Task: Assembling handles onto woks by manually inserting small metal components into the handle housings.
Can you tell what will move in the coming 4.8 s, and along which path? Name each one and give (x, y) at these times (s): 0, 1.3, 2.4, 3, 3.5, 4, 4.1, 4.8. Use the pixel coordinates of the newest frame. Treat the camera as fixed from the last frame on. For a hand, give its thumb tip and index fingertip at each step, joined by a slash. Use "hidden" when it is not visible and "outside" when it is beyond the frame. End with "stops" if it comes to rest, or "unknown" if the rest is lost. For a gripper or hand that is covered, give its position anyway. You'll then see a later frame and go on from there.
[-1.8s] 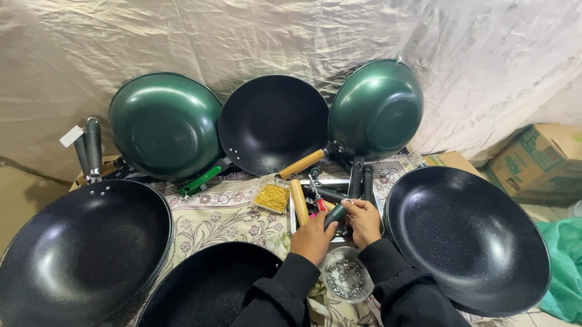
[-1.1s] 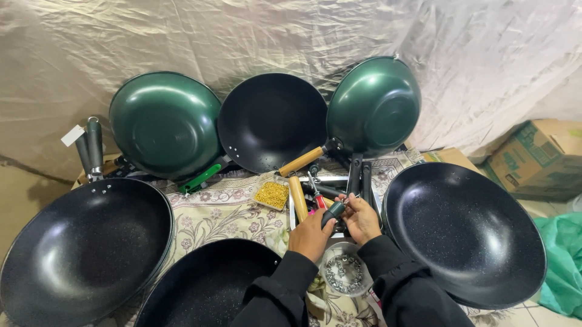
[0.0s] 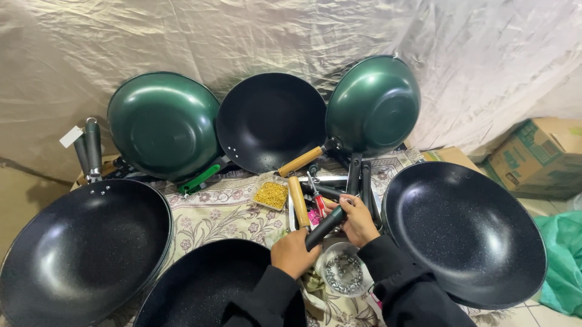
right hand: (342, 198)/(341, 197) (341, 201)/(345, 200) (350, 199)/(342, 196) (342, 200)/(348, 202) (352, 197)/(351, 203) (348, 194)/(347, 198) (342, 197)/(352, 204) (342, 200)/(355, 205)

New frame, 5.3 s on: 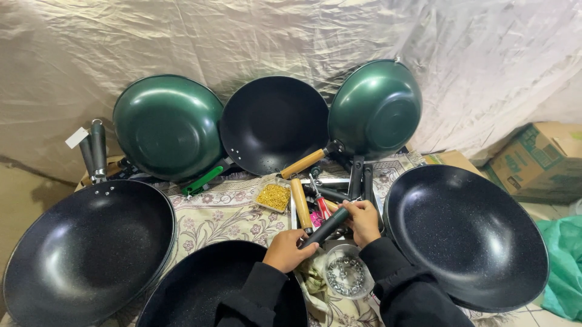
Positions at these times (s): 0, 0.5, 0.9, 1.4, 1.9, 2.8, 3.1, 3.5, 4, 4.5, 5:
dark green wok handle: (327, 227) (327, 227) (328, 225) (334, 218) stops
left hand: (317, 245)/(307, 245) (317, 244)/(308, 243) (327, 237)/(311, 240) (343, 221)/(330, 219) stops
right hand: (345, 201)/(354, 206) (344, 206)/(342, 197) (342, 205)/(340, 199) (345, 205)/(343, 197) (347, 216)/(342, 203) (346, 204)/(345, 198) (345, 202)/(345, 199) (347, 201)/(345, 198) (346, 202)/(351, 200) (348, 202)/(350, 194) (345, 204)/(351, 192)

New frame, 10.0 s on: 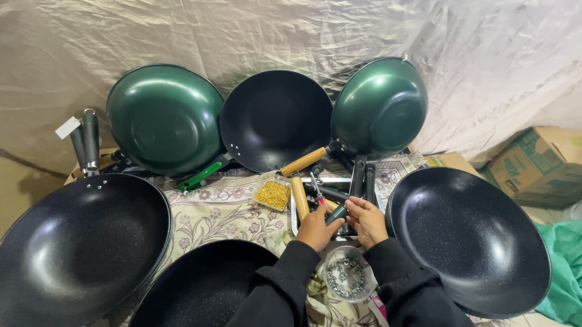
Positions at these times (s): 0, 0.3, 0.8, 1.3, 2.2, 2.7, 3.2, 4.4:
dark green wok handle: (334, 215) (334, 216) (334, 215) (334, 216) (333, 222) (334, 224) (335, 225) (330, 227)
left hand: (343, 221)/(331, 215) (342, 221)/(331, 215) (343, 220)/(331, 216) (343, 222)/(331, 215) (334, 239)/(324, 228) (326, 244)/(316, 235) (324, 243)/(316, 232) (315, 228)/(306, 225)
right hand: (344, 202)/(350, 198) (348, 196)/(344, 194) (349, 199)/(347, 194) (347, 197)/(349, 198) (345, 198)/(348, 203) (345, 198)/(352, 202) (346, 198)/(353, 201) (324, 196)/(321, 191)

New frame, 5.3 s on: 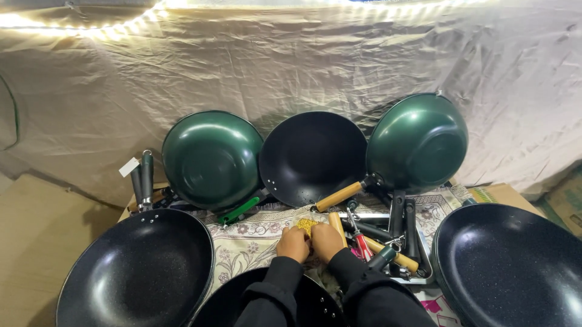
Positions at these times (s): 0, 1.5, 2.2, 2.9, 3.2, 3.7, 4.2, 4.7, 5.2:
red-handled tool: (361, 242) (361, 242) (361, 242) (361, 242) (361, 242) (372, 243) (373, 246) (382, 247) (394, 255)
small gold safety pin: hidden (346, 286) (360, 303) (360, 254) hidden hidden hidden hidden hidden
left hand: (307, 242)/(306, 240) (348, 289)/(348, 294) (361, 306)/(357, 310) (358, 259)/(356, 257) (361, 244)/(355, 241) (360, 257)/(348, 240) (361, 263)/(349, 242) (361, 256)/(357, 244) (366, 247)/(368, 246)
right hand: (316, 233)/(316, 239) (386, 275)/(382, 278) (368, 314)/(354, 301) (371, 255)/(369, 260) (369, 248)/(369, 252) (371, 251)/(375, 257) (372, 252)/(373, 256) (374, 251)/(375, 257) (380, 247)/(380, 253)

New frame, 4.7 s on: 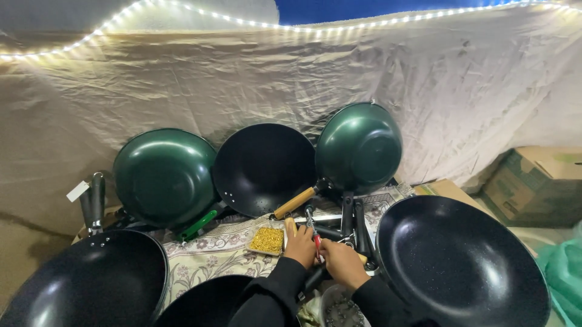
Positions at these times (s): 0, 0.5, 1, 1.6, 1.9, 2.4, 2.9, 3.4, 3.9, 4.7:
pink and white tag: hidden hidden (317, 245) (312, 245) (300, 253) (286, 286) (288, 287) (292, 301) (299, 308) (300, 309)
red-handled tool: (316, 241) (324, 246) (324, 255) stops
left hand: (317, 257)/(313, 246) (317, 247)/(320, 246) (312, 242)/(307, 243) (303, 252)/(298, 241) (295, 260)/(304, 254) (281, 289)/(290, 279) (287, 288)/(287, 285) (286, 291)/(286, 291) (290, 296)/(291, 295) (291, 296)/(293, 295)
right hand: (323, 249)/(325, 255) (328, 245)/(328, 251) (331, 246)/(329, 252) (327, 246)/(326, 250) (317, 248)/(315, 246) (297, 285)/(292, 281) (293, 285)/(290, 282) (295, 282)/(291, 281) (290, 287)/(288, 287) (290, 288)/(287, 287)

